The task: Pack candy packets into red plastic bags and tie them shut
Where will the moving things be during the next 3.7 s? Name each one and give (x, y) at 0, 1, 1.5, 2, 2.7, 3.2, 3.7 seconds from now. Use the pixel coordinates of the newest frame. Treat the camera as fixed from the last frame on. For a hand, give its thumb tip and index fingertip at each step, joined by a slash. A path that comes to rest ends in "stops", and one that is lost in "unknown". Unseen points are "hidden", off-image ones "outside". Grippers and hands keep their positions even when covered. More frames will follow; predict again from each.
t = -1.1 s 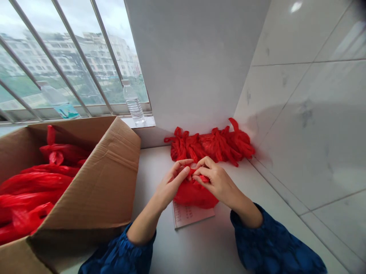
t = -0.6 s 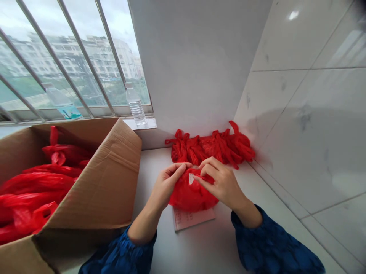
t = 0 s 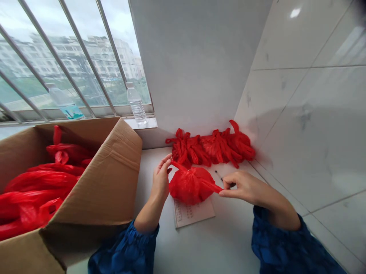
red plastic bag of candy: (192, 186) (192, 194) (195, 193) (193, 194) (196, 206) (119, 202) outside
left hand: (171, 160)/(171, 154) (188, 187)/(190, 180) (186, 183)/(189, 178) (185, 179)/(189, 178) (206, 208)/(202, 184) unknown
right hand: (218, 193)/(233, 196) (196, 183)/(191, 177) (205, 201)/(211, 202) (206, 196)/(214, 205) (202, 204)/(200, 198) (226, 196)/(222, 204) (212, 200)/(212, 208)

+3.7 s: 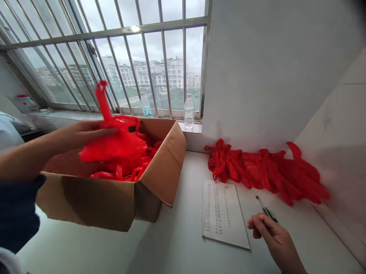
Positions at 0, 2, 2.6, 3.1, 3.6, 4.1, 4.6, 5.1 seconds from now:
red plastic bag of candy: (116, 145) (143, 163) stops
red plastic bag of candy: (307, 176) (310, 170) (220, 194) (218, 200) (221, 190) (222, 196) (232, 197) (225, 196)
left hand: (116, 131)/(115, 135) (202, 230)/(208, 236) (211, 179)/(216, 178) (217, 187)/(218, 188) (205, 171)/(209, 168) (217, 183)/(221, 185) (220, 176)/(222, 174) (215, 185)/(229, 177)
right hand: (253, 219)/(249, 229) (306, 164)/(301, 162) (240, 194)/(234, 194) (226, 193)/(226, 189) (253, 197)/(247, 192) (234, 191)/(237, 196) (247, 188)/(252, 187) (237, 198)/(232, 200)

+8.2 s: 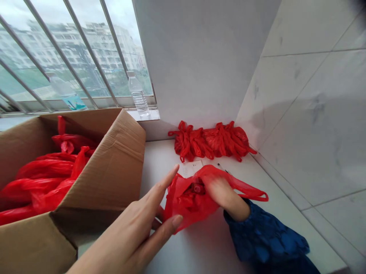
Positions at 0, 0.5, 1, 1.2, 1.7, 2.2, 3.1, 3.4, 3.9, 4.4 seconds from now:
small white and red candy packet: hidden hidden hidden hidden (191, 178) (190, 182) (190, 170) (191, 173) (192, 170) (192, 170)
left hand: (173, 219)/(172, 173) (178, 210)/(176, 167) (179, 209)/(176, 167) (180, 204)/(176, 164) (183, 183)/(183, 169) (188, 180)/(183, 187) (188, 173)/(184, 173) (188, 174)/(188, 176) (189, 174)/(184, 182) (184, 169)/(181, 180)
right hand: (203, 182)/(194, 183) (198, 188)/(192, 185) (193, 182)/(190, 179) (195, 180)/(191, 180) (192, 177)/(191, 176) (194, 173)/(192, 174) (192, 179)/(194, 180) (193, 176)/(192, 180) (200, 165)/(199, 174) (199, 167)/(201, 176)

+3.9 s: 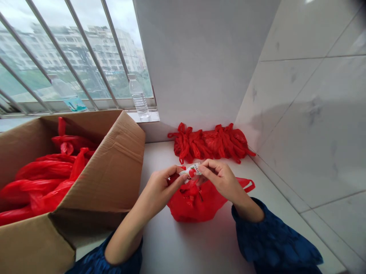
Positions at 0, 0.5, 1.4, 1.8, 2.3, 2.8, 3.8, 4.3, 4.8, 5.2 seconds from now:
small white and red candy packet: (191, 172) (191, 172) (190, 176) (190, 177) (190, 179) (190, 179) hidden hidden hidden hidden
left hand: (188, 175)/(183, 184) (183, 171)/(180, 182) (184, 173)/(177, 186) (184, 172)/(178, 186) (184, 174)/(178, 188) (185, 174)/(177, 189) (181, 189)/(182, 187) (178, 205)/(185, 180) (176, 210)/(187, 184) (170, 210)/(186, 190)
right hand: (198, 167)/(198, 176) (198, 169)/(200, 178) (193, 175)/(190, 179) (194, 175)/(192, 181) (194, 176)/(192, 184) (194, 176)/(193, 185) (217, 180)/(212, 171) (250, 189)/(255, 196) (263, 189)/(268, 193) (265, 191)/(281, 206)

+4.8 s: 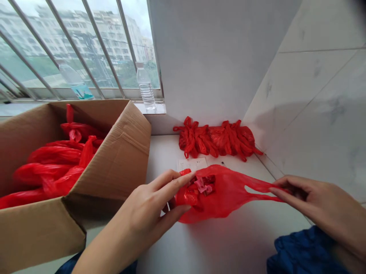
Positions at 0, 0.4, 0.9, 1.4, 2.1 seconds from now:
red plastic bag of candy: (209, 194) (209, 195) (203, 194) (204, 199) (210, 190)
left hand: (185, 202)/(197, 177) (179, 202)/(196, 183) (175, 180)/(182, 174) (202, 184)/(212, 173) (202, 169)/(205, 155)
right hand: (273, 187)/(276, 191) (275, 190)/(291, 205) (226, 161)/(219, 165) (199, 189)/(189, 168) (205, 174)/(203, 166)

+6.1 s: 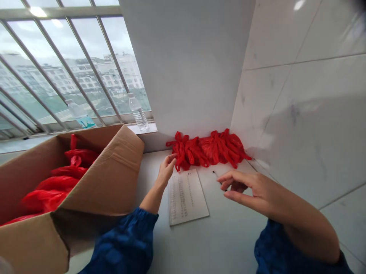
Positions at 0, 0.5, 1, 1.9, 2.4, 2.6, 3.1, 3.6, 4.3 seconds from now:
red plastic bag of candy: (180, 150) (177, 151) (173, 149) (184, 182) (186, 182) (187, 180) (187, 193) (183, 202) (179, 190)
left hand: (178, 159)/(179, 157) (173, 144)/(173, 144) (172, 150)/(166, 145) (173, 171)/(178, 168) (176, 172)/(176, 164) (185, 180)/(180, 162) (179, 190)/(178, 169) (178, 205)/(183, 200) (157, 178)/(163, 173)
right hand: (225, 195)/(219, 187) (228, 185)/(223, 177) (221, 181)/(217, 176) (186, 179)/(183, 168) (187, 174)/(185, 165) (189, 171)/(187, 162) (198, 193)/(195, 174) (187, 208)/(189, 200) (210, 181)/(209, 183)

